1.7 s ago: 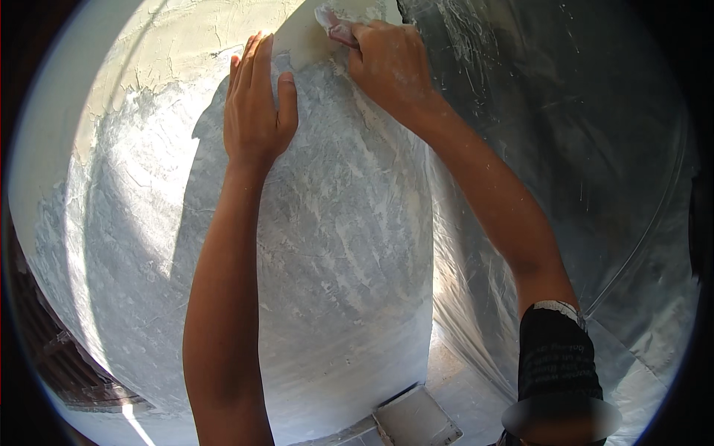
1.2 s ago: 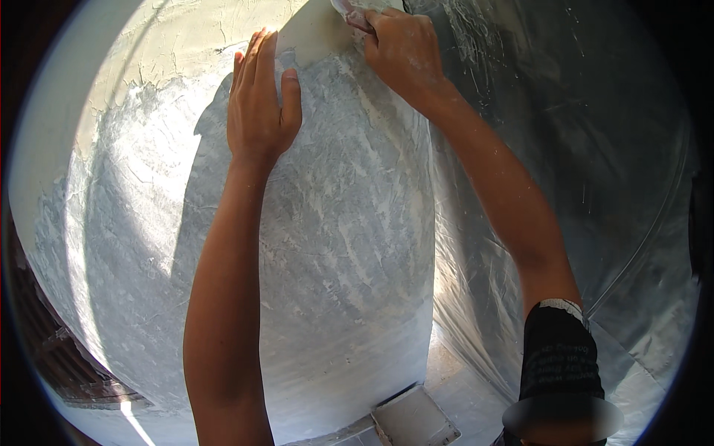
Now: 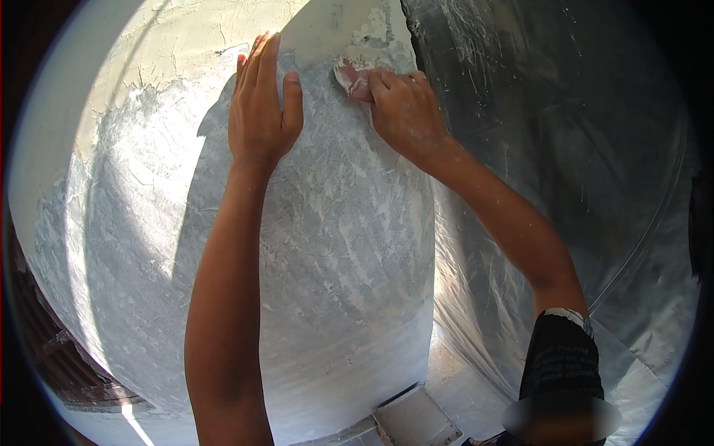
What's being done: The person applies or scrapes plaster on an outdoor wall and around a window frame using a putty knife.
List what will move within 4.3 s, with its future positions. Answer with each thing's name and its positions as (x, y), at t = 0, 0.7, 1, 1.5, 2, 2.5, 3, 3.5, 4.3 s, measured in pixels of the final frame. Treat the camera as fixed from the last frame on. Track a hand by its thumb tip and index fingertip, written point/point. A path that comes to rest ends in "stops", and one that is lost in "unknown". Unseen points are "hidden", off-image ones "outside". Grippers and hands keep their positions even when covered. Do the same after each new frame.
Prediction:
pink plastic putty scraper: (356, 78) (367, 7) (355, 148) (434, 285) (426, 373) (414, 432) (398, 427) (395, 426) (393, 421)
left hand: (292, 73)/(278, 33) (300, 71)/(288, 31) (289, 78)/(276, 39) (340, 234)/(330, 192) (381, 386)/(374, 363) (382, 434)/(376, 419) (379, 439)/(374, 426) (378, 441)/(374, 429) (372, 444)/(368, 432)
right hand: (380, 81)/(376, 69) (382, 32)/(378, 25) (387, 170)/(379, 152) (442, 297)/(435, 293) (429, 377)/(426, 376) (413, 436)/(415, 436) (403, 430)/(403, 430) (402, 430)/(400, 425) (396, 424)/(397, 422)

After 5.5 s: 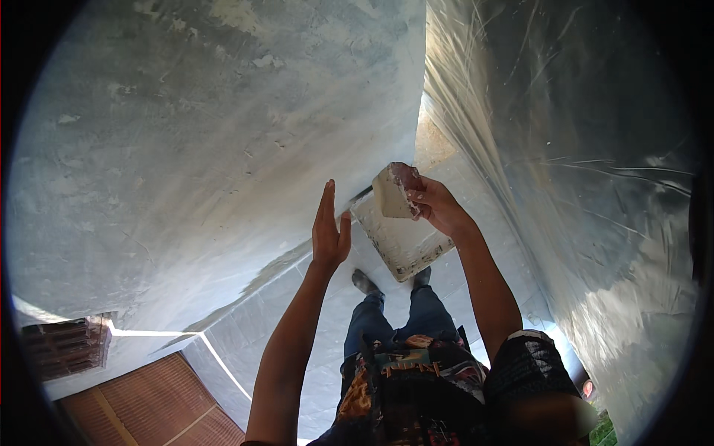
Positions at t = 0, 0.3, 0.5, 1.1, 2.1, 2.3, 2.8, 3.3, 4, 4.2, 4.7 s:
pink plastic putty scraper: (397, 190) (410, 107) outside hidden hidden hidden hidden hidden hidden hidden hidden
left hand: (346, 212)/(331, 182) (307, 166)/(269, 116) (236, 97)/(167, 23) unknown
right hand: (410, 192)/(403, 189) (432, 113)/(414, 100) (469, 1)/outside unknown

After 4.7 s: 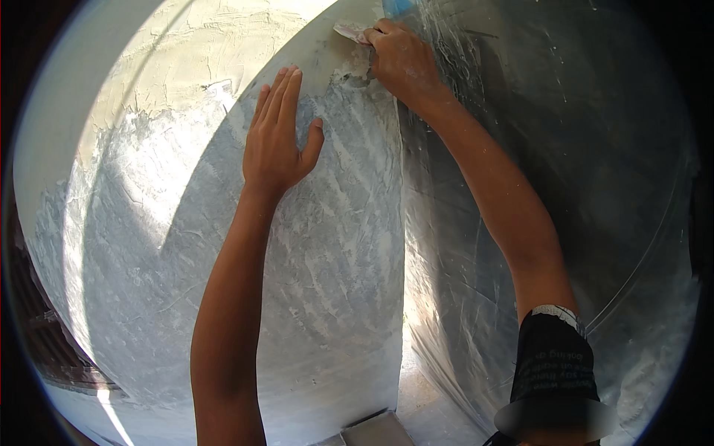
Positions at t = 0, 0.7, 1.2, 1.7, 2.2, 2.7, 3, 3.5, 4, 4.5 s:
pink plastic putty scraper: (353, 33) (361, 17) (372, 35) (350, 71) (383, 38) (377, 46) (338, 105) (346, 78) (336, 104) (367, 57)
right hand: (374, 44)/(371, 38) (373, 32)/(376, 31) (380, 53)/(379, 53) (372, 81)/(374, 84) (393, 57)/(393, 56) (379, 72)/(378, 66) (358, 118)/(354, 109) (360, 97)/(359, 88) (349, 119)/(347, 112) (371, 67)/(374, 61)

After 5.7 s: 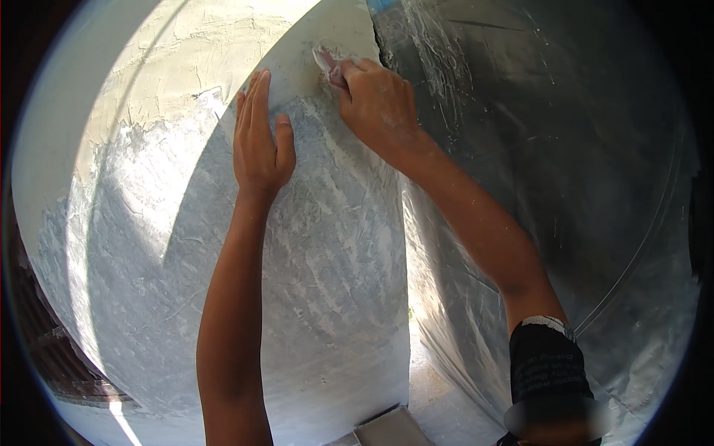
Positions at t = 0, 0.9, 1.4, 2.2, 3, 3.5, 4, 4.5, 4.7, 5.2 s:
pink plastic putty scraper: (330, 67) (325, 78) (322, 77) (339, 47) (326, 52) (347, 53) (322, 73) (272, 84) (291, 46) (302, 49)
right hand: (342, 84)/(345, 84) (338, 94)/(337, 91) (334, 90)/(334, 88) (350, 58)/(348, 44) (334, 68)/(327, 59) (351, 69)/(355, 67) (338, 81)/(341, 72) (288, 102)/(295, 93) (297, 73)/(304, 68) (309, 81)/(309, 73)

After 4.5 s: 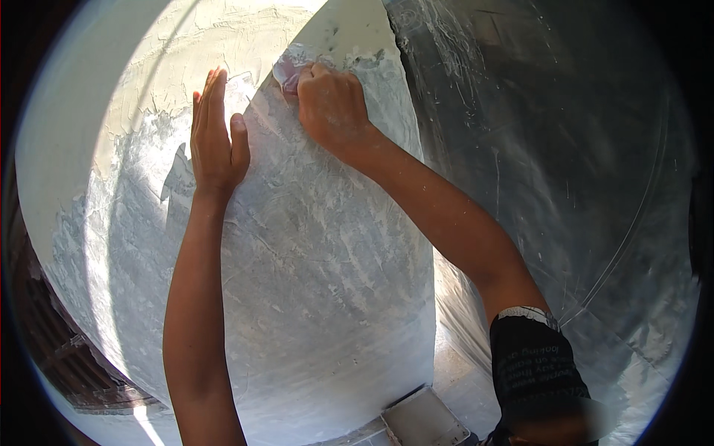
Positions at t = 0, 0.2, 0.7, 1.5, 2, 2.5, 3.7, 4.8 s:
pink plastic putty scraper: (290, 72) (309, 36) (320, 38) (291, 95) (292, 98) (314, 59) (359, 63) (370, 135)
right hand: (307, 89)/(313, 80) (318, 60)/(323, 55) (330, 67)/(328, 60) (306, 115)/(309, 94) (306, 116)/(308, 111) (325, 82)/(323, 76) (362, 78)/(365, 67) (387, 158)/(381, 144)

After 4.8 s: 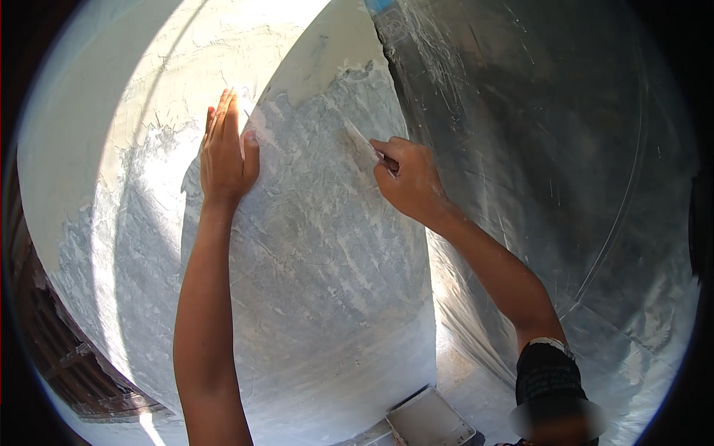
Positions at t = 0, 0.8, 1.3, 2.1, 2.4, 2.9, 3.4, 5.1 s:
pink plastic putty scraper: (364, 140) (442, 318) (442, 414) (408, 428) (406, 429) (406, 427) (414, 426) outside
right hand: (381, 163)/(375, 149) (448, 323)/(441, 319) (444, 416)/(444, 417) (412, 431)/(412, 430) (410, 433)/(408, 429) (410, 427)/(408, 423) (420, 424)/(415, 424) (390, 6)/(397, 7)

